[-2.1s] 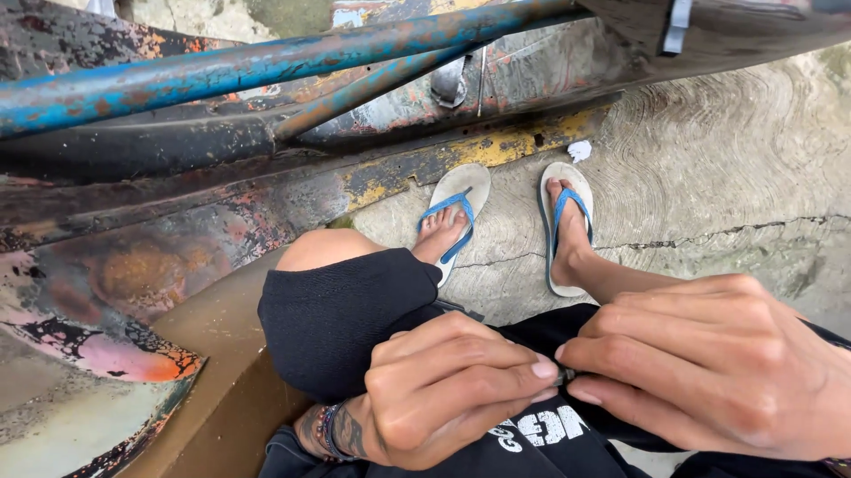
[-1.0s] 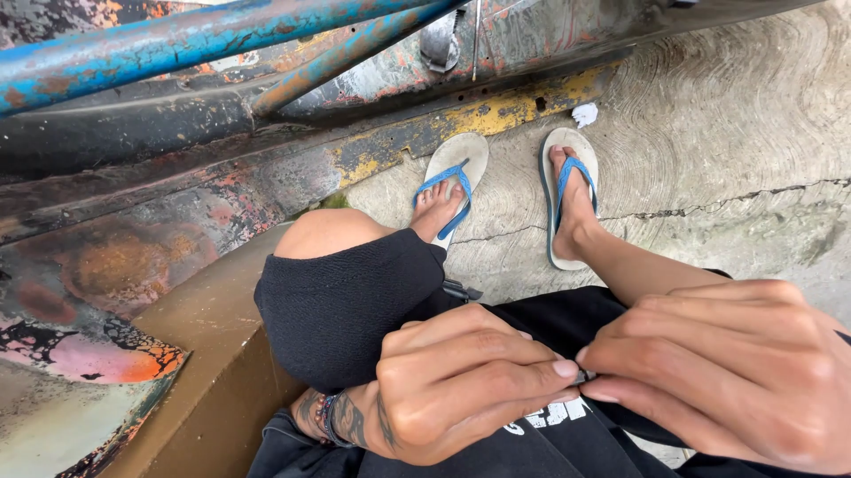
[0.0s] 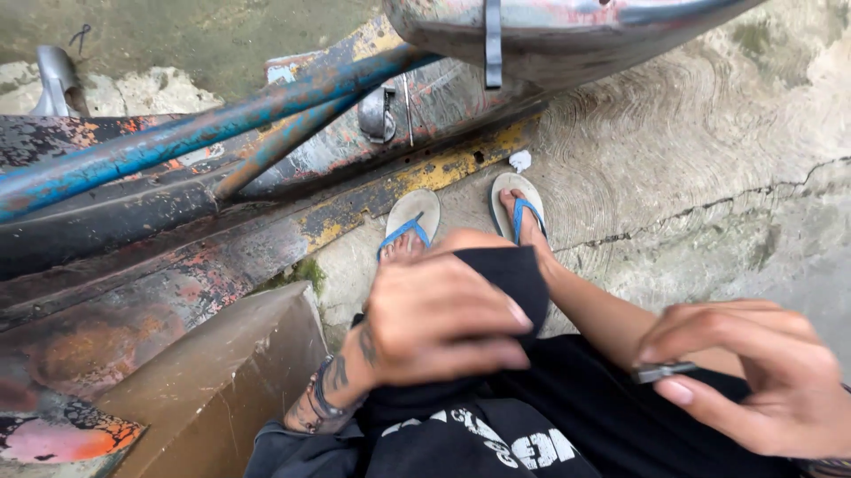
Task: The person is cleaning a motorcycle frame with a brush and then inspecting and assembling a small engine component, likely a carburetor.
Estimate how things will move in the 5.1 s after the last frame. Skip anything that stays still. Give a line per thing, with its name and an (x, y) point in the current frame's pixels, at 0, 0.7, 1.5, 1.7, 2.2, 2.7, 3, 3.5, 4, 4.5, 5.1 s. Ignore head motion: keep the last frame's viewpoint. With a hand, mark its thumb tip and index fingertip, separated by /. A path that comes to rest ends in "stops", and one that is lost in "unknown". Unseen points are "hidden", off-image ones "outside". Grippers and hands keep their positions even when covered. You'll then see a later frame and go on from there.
grey cast metal housing: (378, 114) (371, 118) (435, 332) outside outside outside outside outside outside outside outside
hollow hex adjuster bolt: (662, 370) (674, 314) (826, 370) outside outside outside outside outside outside outside outside
left hand: (522, 350)/(521, 320) (382, 118)/(355, 102) (398, 306)/(482, 229) outside/(533, 351) outside/(483, 477) outside/(473, 448) outside outside outside outside outside
right hand: (658, 380)/(645, 361) (660, 325)/(669, 310) (800, 382)/(838, 348) outside/(799, 474) outside outside outside outside outside outside outside

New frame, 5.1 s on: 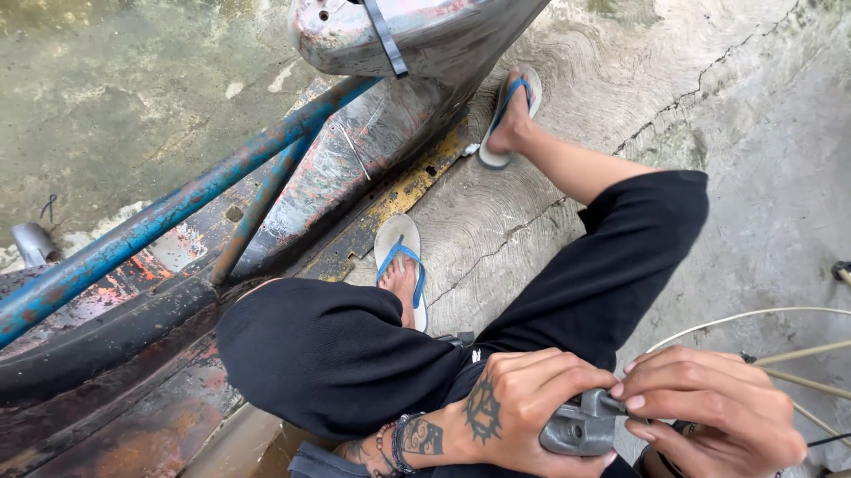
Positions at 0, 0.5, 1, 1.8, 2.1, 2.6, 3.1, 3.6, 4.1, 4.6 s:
grey cast metal housing: (580, 426) (578, 414) (573, 398) (590, 364) (617, 371) (609, 394) (639, 409) (734, 465) (659, 424) (647, 426)
hollow hex adjuster bolt: (612, 402) (608, 393) (605, 378) (633, 333) (666, 338) (642, 356) (705, 387) (705, 386) (705, 384) hidden
left hand: (620, 452)/(613, 382) (618, 436)/(606, 370) (611, 406)/(603, 353) (651, 395)/(633, 314) (684, 414)/(670, 322) (672, 437)/(645, 338) (687, 444)/(681, 357) outside/(815, 413) (722, 472)/(722, 378) (718, 477)/(683, 380)
right hand: (623, 422)/(635, 404) (620, 410)/(624, 387) (589, 390)/(610, 372) (614, 354)/(668, 329) (686, 360)/(701, 325) (659, 364)/(666, 340) (704, 409)/(711, 375) (784, 454)/outside (761, 473)/(758, 385) (694, 420)/(763, 408)

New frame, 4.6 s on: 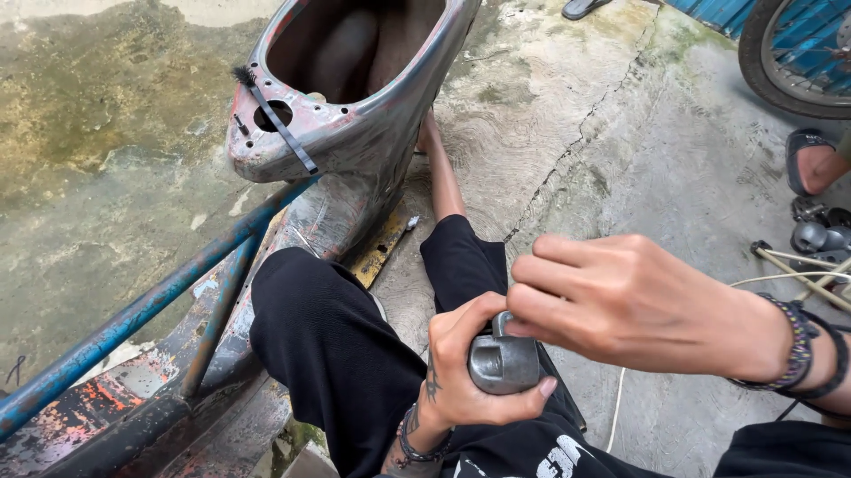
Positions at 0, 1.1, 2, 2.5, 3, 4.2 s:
grey cast metal housing: (504, 358) (493, 352) (489, 352) (493, 353) (489, 350) (495, 342)
left hand: (556, 378)/(519, 318) (546, 366)/(513, 314) (542, 364)/(508, 307) (544, 364)/(513, 304) (538, 363)/(508, 306) (543, 357)/(511, 297)
right hand: (505, 329)/(551, 310) (524, 311)/(527, 307) (525, 309)/(524, 307) (532, 311)/(520, 312) (519, 313)/(520, 305) (513, 316)/(518, 298)

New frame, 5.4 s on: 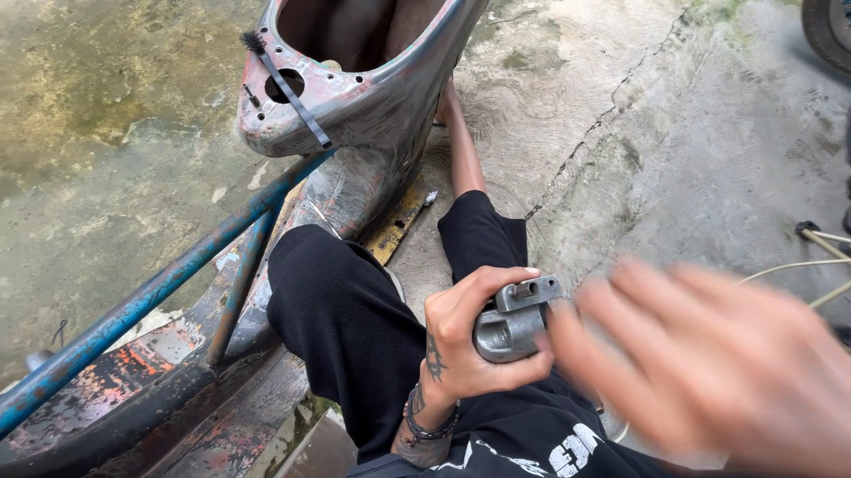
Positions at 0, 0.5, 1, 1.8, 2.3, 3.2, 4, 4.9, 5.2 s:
grey cast metal housing: (511, 325) (506, 326) (490, 345) (481, 343) (481, 341) (483, 334) (482, 340) (359, 289) (318, 287)
hollow hex adjuster bolt: (528, 288) (521, 288) (507, 306) hidden hidden hidden hidden hidden (273, 254)
left hand: (545, 337)/(535, 275) (553, 339)/(523, 276) (541, 363)/(513, 293) (534, 358)/(500, 291) (533, 350)/(497, 290) (533, 338)/(490, 278) (531, 347)/(492, 290) (383, 295)/(358, 247) (326, 316)/(288, 248)

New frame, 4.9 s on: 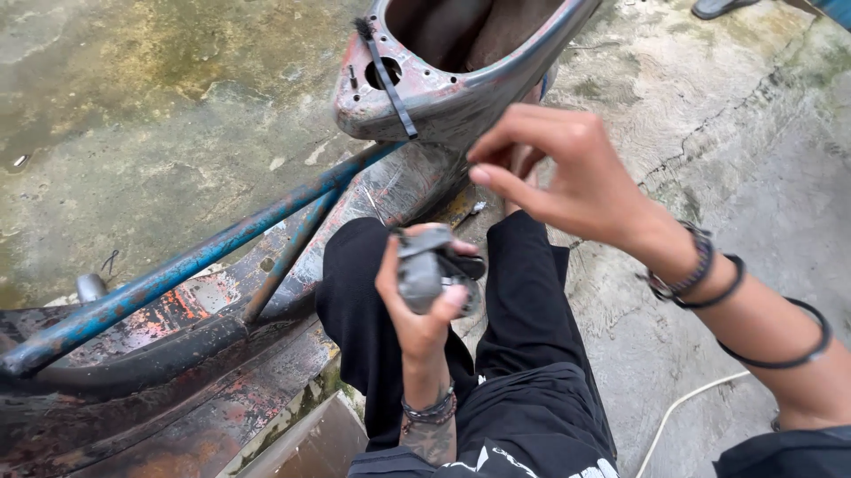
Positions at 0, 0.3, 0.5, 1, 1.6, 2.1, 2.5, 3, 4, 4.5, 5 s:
grey cast metal housing: (433, 272) (397, 261) (386, 272) (395, 301) (426, 324) (454, 340) (460, 341) (460, 339) (471, 339) (462, 343) (471, 338)
hollow hex adjuster bolt: hidden (362, 221) (343, 221) (396, 257) (436, 283) (471, 301) (479, 303) (479, 299) (493, 297) (482, 303) (492, 295)
hollow hex adjuster bolt: (352, 77) (352, 77) (352, 77) (390, 112) (489, 203) (509, 284) (502, 286) (499, 283) (524, 277) (525, 288) (523, 274)
left hand: (459, 282)/(437, 233) (404, 290)/(373, 220) (379, 312)/(372, 223) (406, 340)/(404, 244) (440, 362)/(447, 268) (471, 379)/(485, 285) (479, 381)/(490, 287) (480, 375)/(491, 284) (491, 376)/(498, 282) (480, 381)/(493, 285) (490, 377)/(501, 280)
right hand: (466, 175)/(474, 167) (387, 103)/(375, 85) (359, 83)/(338, 54) (361, 77)/(360, 75) (497, 223)/(492, 188) (521, 299)/(519, 277) (520, 302)/(517, 284) (516, 298)/(514, 279) (505, 307)/(550, 276) (561, 310)/(520, 238) (507, 291)/(538, 276)

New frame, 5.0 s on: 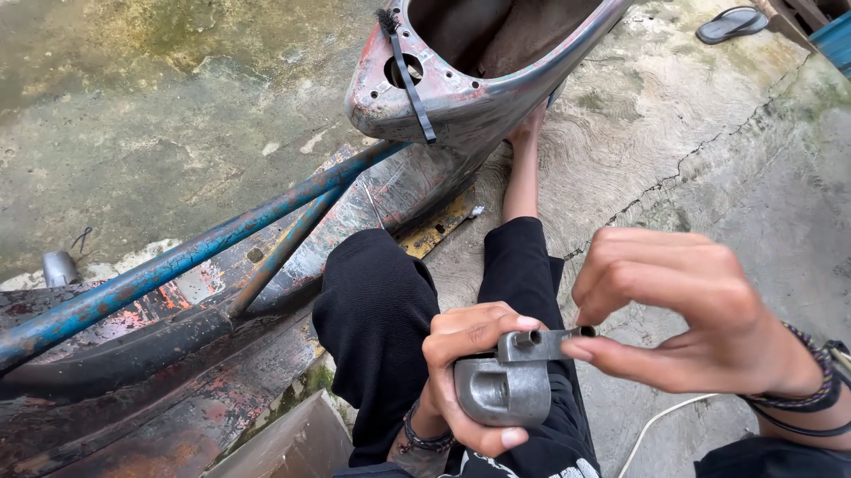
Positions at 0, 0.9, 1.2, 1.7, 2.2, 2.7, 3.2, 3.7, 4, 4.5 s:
hollow hex adjuster bolt: (581, 333) (581, 322) (577, 324) (570, 325) (586, 331) (606, 339) (601, 335) (595, 331) (592, 329) hidden
left hand: (527, 431)/(538, 322) (527, 419)/(536, 314) (525, 420)/(533, 319) (521, 420)/(526, 314) (530, 428)/(546, 321) (534, 428)/(546, 324) (537, 429)/(550, 323) (534, 427)/(544, 324) (540, 422)/(546, 318) (540, 420)/(545, 316)
right hand: (557, 346)/(589, 330) (555, 358)/(584, 321) (594, 340)/(572, 336) (588, 368)/(569, 318) (548, 347)/(616, 332) (573, 376)/(603, 339) (593, 356)/(586, 345) (591, 364)/(586, 342) (594, 363)/(600, 317) (561, 329)/(630, 326)

